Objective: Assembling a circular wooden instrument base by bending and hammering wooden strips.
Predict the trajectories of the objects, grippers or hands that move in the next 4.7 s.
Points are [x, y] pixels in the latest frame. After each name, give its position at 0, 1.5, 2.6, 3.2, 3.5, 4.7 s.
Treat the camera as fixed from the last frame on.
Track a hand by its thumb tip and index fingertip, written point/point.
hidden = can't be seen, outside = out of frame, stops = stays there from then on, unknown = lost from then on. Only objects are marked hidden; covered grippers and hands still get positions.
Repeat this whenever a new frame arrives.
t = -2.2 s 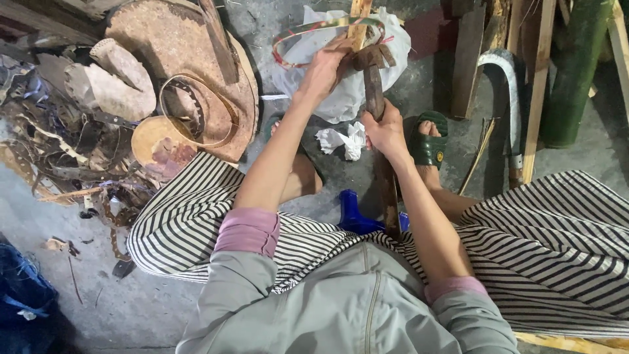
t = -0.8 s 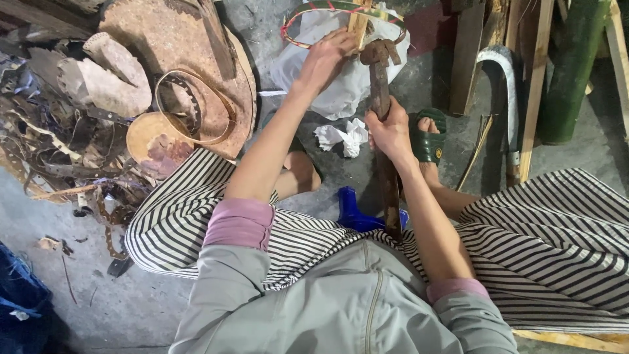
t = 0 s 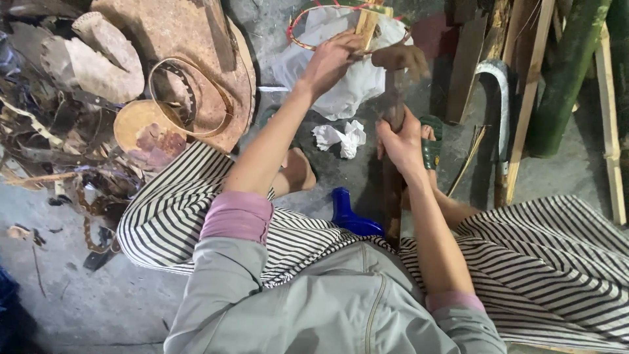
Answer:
rusty claw hammer with wooden handle: [394, 118] [425, 79] stops
green bamboo hoop with red wrapping: [348, 28] [346, 38] [344, 47] [346, 49] [348, 48] [352, 55]
pale wooden stick: [369, 20] [378, 3] [380, 11] [380, 15] [381, 16] [380, 22]
right hand: [381, 123]/[383, 118] [371, 62]/[376, 53] [375, 65]/[376, 55] stops

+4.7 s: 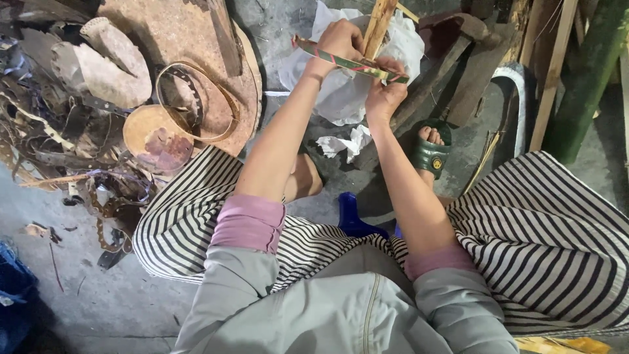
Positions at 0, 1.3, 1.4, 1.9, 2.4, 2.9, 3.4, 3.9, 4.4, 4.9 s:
rusty claw hammer with wooden handle: [432, 84] [432, 84] [432, 84] [452, 126] [457, 161] [399, 161] [374, 129] stops
green bamboo hoop with red wrapping: [350, 61] [358, 56] [357, 57] [366, 56] stops
pale wooden stick: [379, 27] [381, 11] [381, 11] [383, 11] [389, 21] [385, 25] [389, 14] [390, 16] stops
left hand: [358, 58]/[359, 52] [350, 43]/[346, 36] [350, 46]/[346, 37] [356, 39]/[352, 39] [362, 49]/[357, 38] [359, 56]/[357, 42] [364, 32]/[360, 32] [362, 34]/[360, 36] [364, 42]/[359, 36] [367, 58]/[363, 47]
right hand: [373, 72]/[378, 63] [401, 103]/[429, 92] [405, 101]/[431, 93] [429, 140]/[430, 138] [424, 181]/[430, 170] [383, 169]/[391, 166] [359, 130]/[371, 132] stops

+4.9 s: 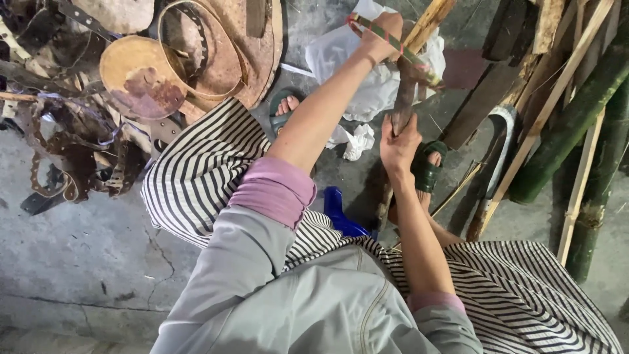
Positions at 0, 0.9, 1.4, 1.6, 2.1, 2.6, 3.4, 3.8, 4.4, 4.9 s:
rusty claw hammer with wooden handle: [401, 118] [406, 118] [408, 120] [406, 118] [406, 117] [413, 143] [416, 144] [425, 134] [430, 106] [430, 106]
pale wooden stick: [428, 24] [429, 19] [432, 20] [433, 21] [437, 19] [430, 23] [415, 22] [412, 22] [407, 25] [409, 26]
left hand: [391, 52]/[391, 40] [390, 54]/[391, 40] [393, 46]/[392, 39] [398, 35]/[395, 34] [399, 38]/[396, 24] [390, 44]/[391, 31] [396, 47]/[391, 46] [388, 59]/[394, 49] [386, 56]/[387, 51] [385, 52]/[387, 54]
right hand: [389, 117]/[399, 122] [392, 119]/[402, 122] [394, 119]/[402, 123] [392, 118]/[401, 123] [394, 116]/[402, 120] [400, 145]/[410, 147] [403, 139]/[414, 149] [417, 128]/[427, 132] [405, 90]/[412, 73] [401, 71]/[403, 57]

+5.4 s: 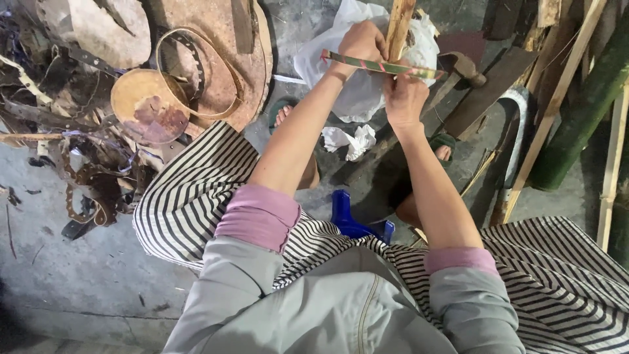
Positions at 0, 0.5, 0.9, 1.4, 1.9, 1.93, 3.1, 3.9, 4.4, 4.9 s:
rusty claw hammer with wooden handle: [432, 100] [432, 100] [432, 100] [432, 100] [432, 100] [432, 100] [449, 135] [509, 98] [519, 42] [488, 33]
green bamboo hoop with red wrapping: [382, 65] [381, 68] [384, 73] [385, 61] [384, 61] [384, 61] [382, 57] [378, 61] [376, 72] [376, 77]
pale wooden stick: [399, 28] [398, 32] [398, 31] [397, 29] [397, 30] [397, 30] [398, 19] [396, 23] [396, 1] outside
left hand: [378, 58]/[383, 56] [377, 59]/[383, 56] [378, 59]/[381, 57] [379, 54]/[380, 58] [376, 54]/[379, 60] [377, 54]/[379, 60] [374, 51]/[370, 52] [377, 48]/[370, 48] [376, 55]/[368, 59] [373, 49]/[368, 49]
right hand: [391, 76]/[395, 61] [391, 76]/[394, 66] [385, 70]/[392, 66] [391, 71]/[397, 60] [392, 74]/[397, 67] [392, 72]/[397, 66] [435, 127]/[445, 129] [484, 116]/[494, 101] [482, 57]/[493, 40] [446, 53]/[460, 37]

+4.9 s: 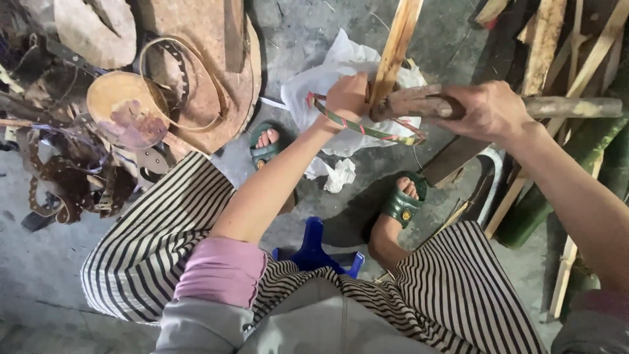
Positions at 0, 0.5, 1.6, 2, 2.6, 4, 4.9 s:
rusty claw hammer with wooden handle: [477, 105] [472, 106] [467, 113] [468, 121] [562, 228] [375, 172] [378, 169]
green bamboo hoop with red wrapping: [366, 119] [367, 118] [367, 122] [367, 119] [370, 110] [378, 92] [379, 94]
pale wooden stick: [397, 47] [399, 50] [406, 45] [406, 53] [408, 60] [405, 57] [403, 58]
left hand: [367, 92]/[361, 90] [370, 90]/[364, 88] [365, 88]/[366, 85] [364, 98]/[365, 95] [372, 103]/[367, 98] [376, 81]/[371, 79] [381, 83]/[376, 89]
right hand: [435, 116]/[450, 102] [437, 117]/[443, 91] [440, 119]/[442, 91] [439, 121]/[450, 107] [560, 224]/[571, 207] [365, 173]/[380, 169] [369, 168]/[379, 171]

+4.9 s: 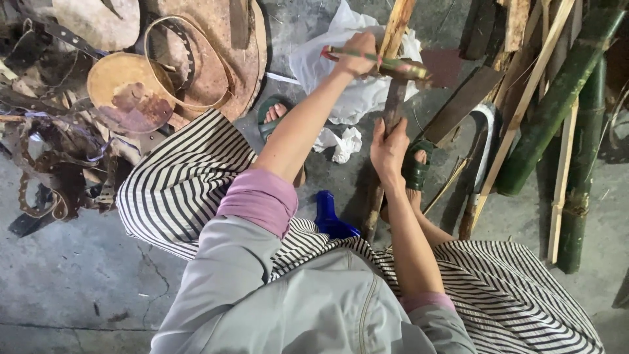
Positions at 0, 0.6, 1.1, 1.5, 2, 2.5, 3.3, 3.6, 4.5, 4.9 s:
rusty claw hammer with wooden handle: [390, 120] [390, 119] [397, 146] [394, 125] [396, 123] [393, 121] [390, 132] [390, 138] [455, 110] [450, 111]
pale wooden stick: [396, 29] [396, 29] [393, 28] [387, 29] [391, 32] [390, 32] [390, 37] [391, 37] [393, 20] [392, 14]
left hand: [377, 54]/[373, 60] [372, 56]/[368, 59] [368, 63]/[369, 65] [368, 58]/[361, 60] [372, 59]/[366, 62] [372, 61]/[369, 64] [368, 58]/[364, 62] [368, 58]/[368, 64] [367, 60]/[363, 64] [361, 59]/[363, 60]
right hand: [380, 122]/[389, 125] [380, 121]/[389, 125] [382, 143]/[397, 138] [384, 122]/[399, 120] [385, 119]/[399, 116] [382, 121]/[395, 119] [378, 130]/[393, 126] [377, 143]/[391, 141] [454, 102]/[474, 104] [417, 51]/[407, 54]

